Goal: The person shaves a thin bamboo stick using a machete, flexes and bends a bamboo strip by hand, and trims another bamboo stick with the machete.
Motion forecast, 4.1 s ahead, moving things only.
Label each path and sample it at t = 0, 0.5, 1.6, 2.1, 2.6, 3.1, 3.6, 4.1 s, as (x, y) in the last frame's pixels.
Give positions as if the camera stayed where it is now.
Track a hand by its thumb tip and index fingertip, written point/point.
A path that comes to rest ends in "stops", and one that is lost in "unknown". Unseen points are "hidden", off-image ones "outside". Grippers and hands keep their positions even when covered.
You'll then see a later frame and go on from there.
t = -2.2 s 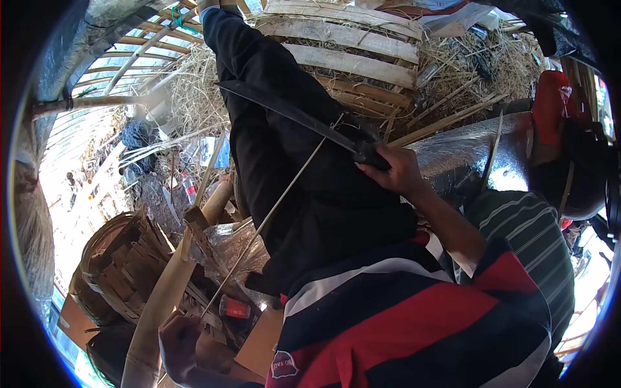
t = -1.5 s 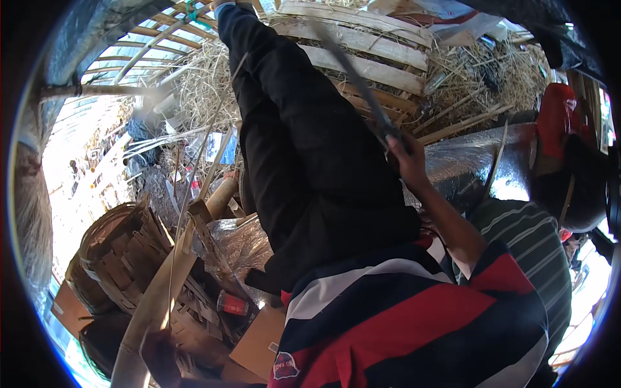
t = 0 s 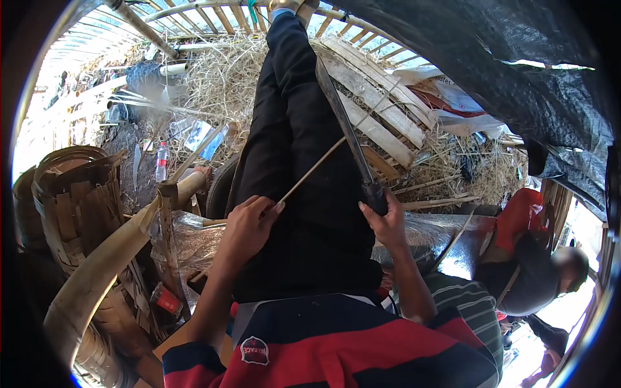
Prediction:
machete with black handle: (350, 134) (353, 132) (394, 145) (398, 141) (317, 160) (313, 167) (321, 167) (319, 164)
thin bamboo stick: (281, 202) (318, 160) (28, 221) (103, 187) (296, 189) (301, 180) (319, 176) (333, 167)
left hand: (279, 208)/(270, 206) (342, 156)/(334, 140) unknown
right hand: (361, 204)/(368, 195) (364, 205)/(369, 199) (381, 215)/(386, 212) (380, 218)/(387, 218) (349, 232)/(361, 223) (346, 227)/(362, 216) (353, 222)/(363, 212) (354, 217)/(363, 209)

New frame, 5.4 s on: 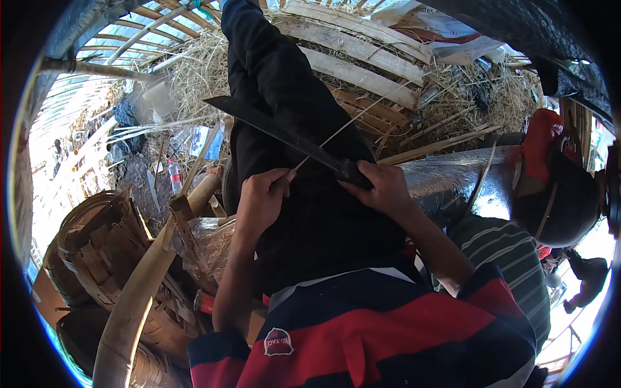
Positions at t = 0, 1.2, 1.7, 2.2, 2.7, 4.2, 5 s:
machete with black handle: (291, 139) (288, 150) (285, 149) (280, 161) (281, 162) (282, 161) (349, 98)
thin bamboo stick: (312, 153) (292, 170) (301, 175) (320, 171) (302, 175) (235, 216) (205, 206)
left hand: (288, 176)/(290, 174) (255, 202)/(258, 197) (269, 206)/(269, 200) (283, 204)/(284, 198) (251, 217)/(253, 210) (156, 315)/(158, 316) (150, 347)/(153, 345)
right hand: (344, 183)/(360, 170) (344, 192)/(357, 174) (341, 192)/(355, 173) (339, 196)/(352, 175) (342, 197)/(355, 177) (349, 202)/(361, 182) (374, 161)/(380, 158)

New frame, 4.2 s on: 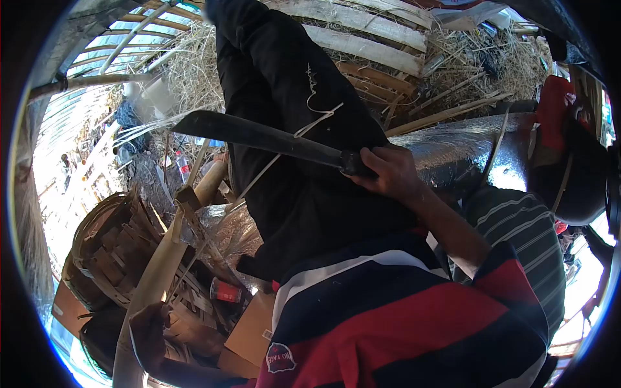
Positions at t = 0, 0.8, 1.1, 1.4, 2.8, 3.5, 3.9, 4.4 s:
machete with black handle: (277, 141) (340, 66) (395, 42) (366, 42) (372, 28) (353, 80) (230, 160) (255, 172)
thin bamboo stick: (236, 202) (205, 195) (258, 197) (262, 202) (266, 211) (291, 165) (288, 170) (296, 177)
left hand: (164, 310)/(168, 310) (162, 341)/(165, 339) (203, 275)/(207, 276) (218, 260)/(223, 262) (238, 257)/(241, 255) (293, 164)/(294, 177) (289, 174)/(300, 187) (291, 182)/(303, 186)
right hand: (352, 177)/(363, 155) (375, 131)/(382, 128) (409, 111)/(405, 115) (384, 111)/(388, 118) (368, 67)/(377, 72) (356, 137)/(370, 109) (333, 181)/(346, 141) (346, 182)/(357, 143)

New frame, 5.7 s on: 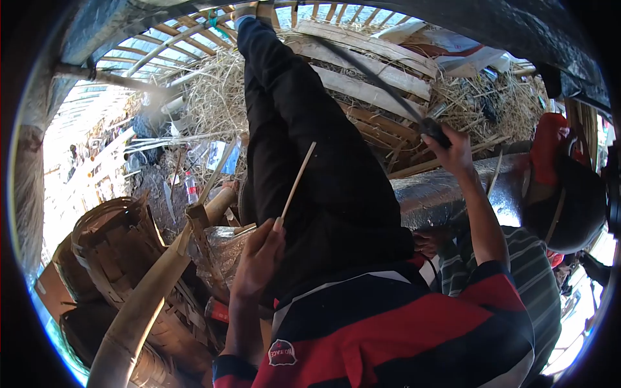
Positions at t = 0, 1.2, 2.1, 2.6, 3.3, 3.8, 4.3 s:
machete with black handle: (380, 85) (274, 198) (330, 111) (263, 197) (289, 203) (331, 117) (285, 177)
thin bamboo stick: (280, 223) (299, 221) (293, 219) (304, 213) (294, 224) (299, 217) (297, 223)
left hand: (278, 225)/(284, 244) (299, 231)/(298, 220) (295, 221)/(301, 217) (305, 218)/(309, 214) (297, 232)/(300, 225) (302, 219)/(302, 213) (300, 225)/(302, 219)
right hand: (422, 139)/(431, 132) (349, 214)/(360, 183) (396, 170)/(401, 154) (329, 225)/(347, 197) (364, 212)/(376, 184) (395, 176)/(403, 161) (361, 204)/(371, 169)

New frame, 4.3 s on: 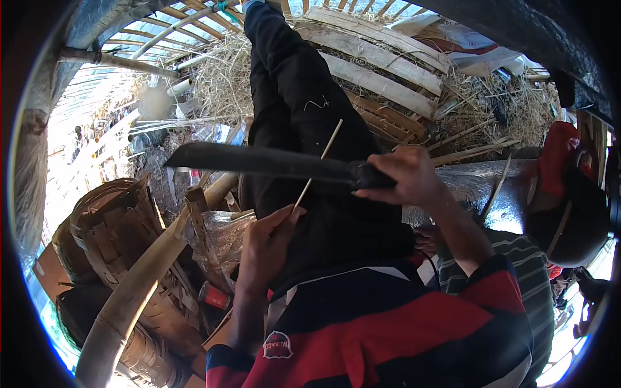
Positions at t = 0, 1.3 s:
machete with black handle: (281, 164) (293, 184)
right hand: (360, 198)/(373, 162) (371, 204)/(383, 173)

